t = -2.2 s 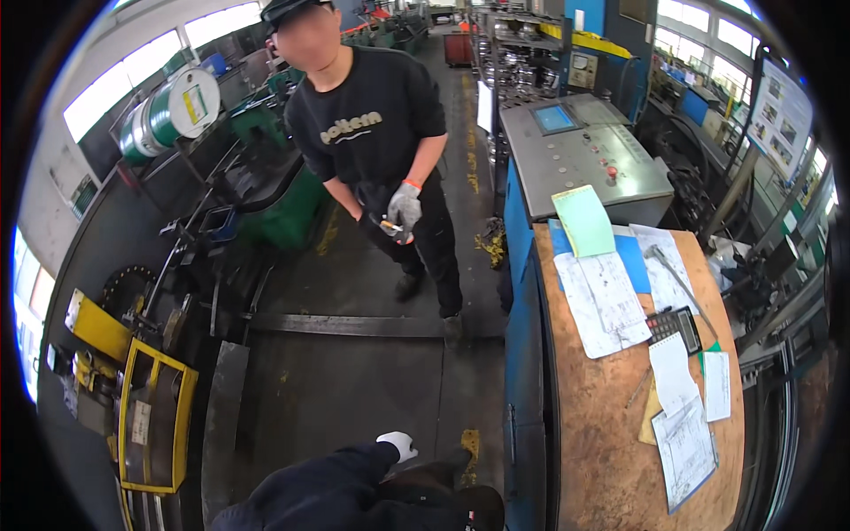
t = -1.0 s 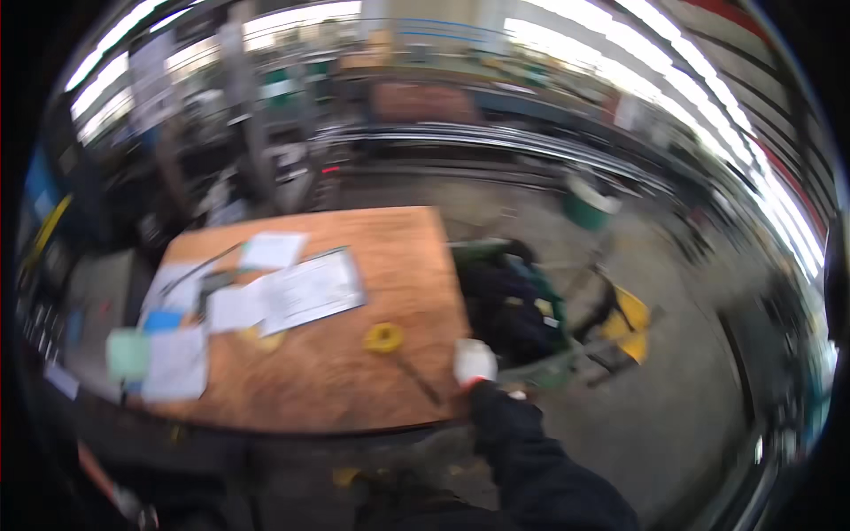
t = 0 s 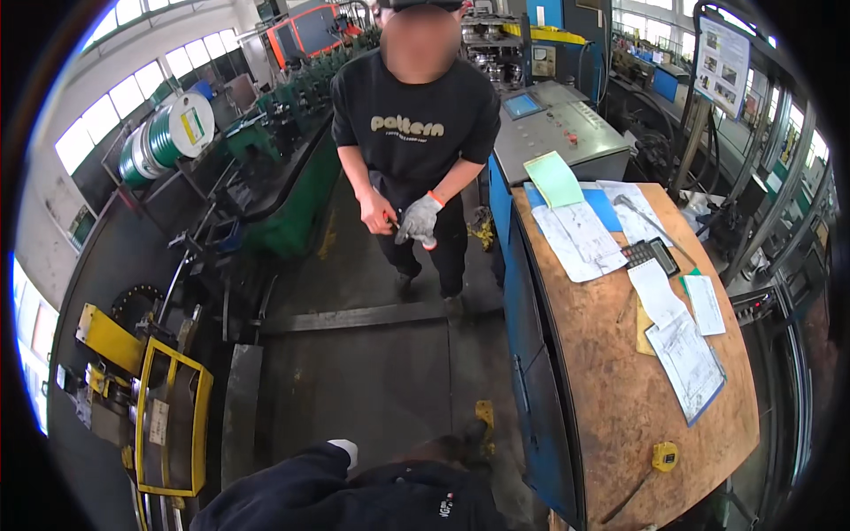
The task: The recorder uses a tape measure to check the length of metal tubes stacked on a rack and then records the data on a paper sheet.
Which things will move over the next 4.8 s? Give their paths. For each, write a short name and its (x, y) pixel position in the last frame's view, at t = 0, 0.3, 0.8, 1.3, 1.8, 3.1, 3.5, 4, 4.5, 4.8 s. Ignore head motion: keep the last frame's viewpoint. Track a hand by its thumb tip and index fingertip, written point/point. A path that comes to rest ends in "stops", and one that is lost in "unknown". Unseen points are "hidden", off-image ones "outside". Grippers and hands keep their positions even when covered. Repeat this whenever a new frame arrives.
left hand: (354, 457)/(348, 452) (365, 447)/(360, 444) (394, 427)/(388, 424) (422, 396)/(418, 392) (445, 380)/(435, 377) (571, 425)/(572, 411) (737, 451)/(738, 418) unknown
right hand: (662, 523)/(649, 530) (661, 524)/outside (649, 530)/outside outside (640, 530)/outside (644, 525)/outside (644, 525)/outside (640, 525)/outside stops

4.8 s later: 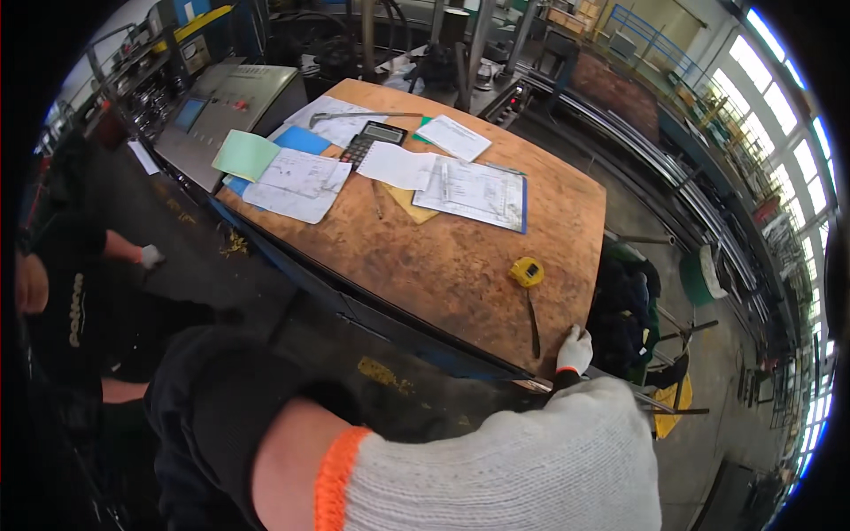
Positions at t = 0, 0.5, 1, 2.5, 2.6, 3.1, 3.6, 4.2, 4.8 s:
left hand: (574, 528)/(572, 510) (470, 438)/(474, 390) (451, 342)/(452, 315) (329, 379)/(318, 370) (330, 383)/(319, 373) (336, 391)/(327, 386) (338, 394)/(335, 391) (370, 444)/(358, 440) (339, 481)/(335, 481)
right hand: (578, 326)/(583, 331) (585, 328)/(587, 333) (589, 332)/(586, 335) (579, 353)/(581, 352) (584, 354)/(586, 353) (568, 398)/(572, 392) (483, 462)/(482, 466) (496, 443)/(496, 439) (465, 410)/(474, 408)

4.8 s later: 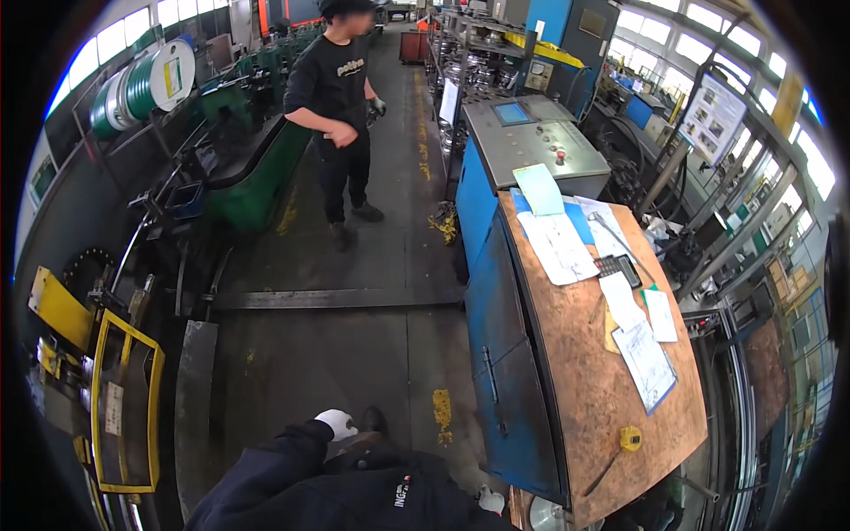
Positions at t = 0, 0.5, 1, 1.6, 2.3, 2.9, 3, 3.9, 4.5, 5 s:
left hand: (356, 432)/(349, 428) (314, 418)/(308, 414) (338, 388)/(336, 385) (363, 382)/(357, 377) (340, 396)/(341, 396) (362, 402)/(355, 398) (361, 402)/(355, 399) (347, 387)/(344, 381) (368, 406)/(362, 398) (369, 420)/(360, 414)
right hand: (479, 489)/(484, 495) (459, 462)/(461, 461) (451, 439)/(454, 443) (473, 467)/(475, 473) (467, 464)/(471, 473) (468, 462)/(470, 472) (468, 462)/(470, 473) (460, 449)/(459, 460) (468, 457)/(469, 463) (471, 461)/(473, 466)

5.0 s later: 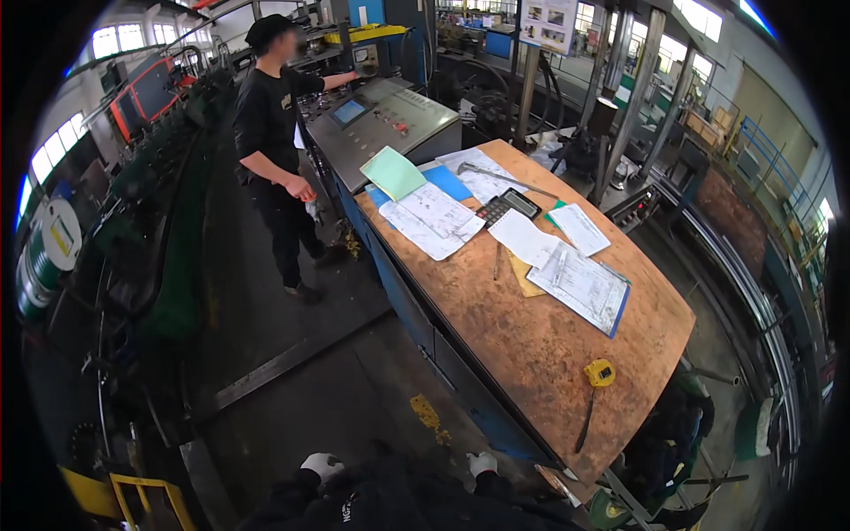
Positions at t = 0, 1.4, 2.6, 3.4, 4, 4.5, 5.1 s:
left hand: (343, 465)/(336, 462) (324, 452)/(320, 451) (326, 433)/(326, 431) (344, 454)/(340, 453) (338, 458)/(331, 455) (329, 470)/(325, 471) (283, 451)/(283, 455)
right hand: (466, 454)/(472, 457) (445, 456)/(459, 465) (455, 472)/(462, 477) (460, 459)/(469, 468) (456, 451)/(465, 453) (451, 448)/(465, 457) (398, 424)/(412, 426)

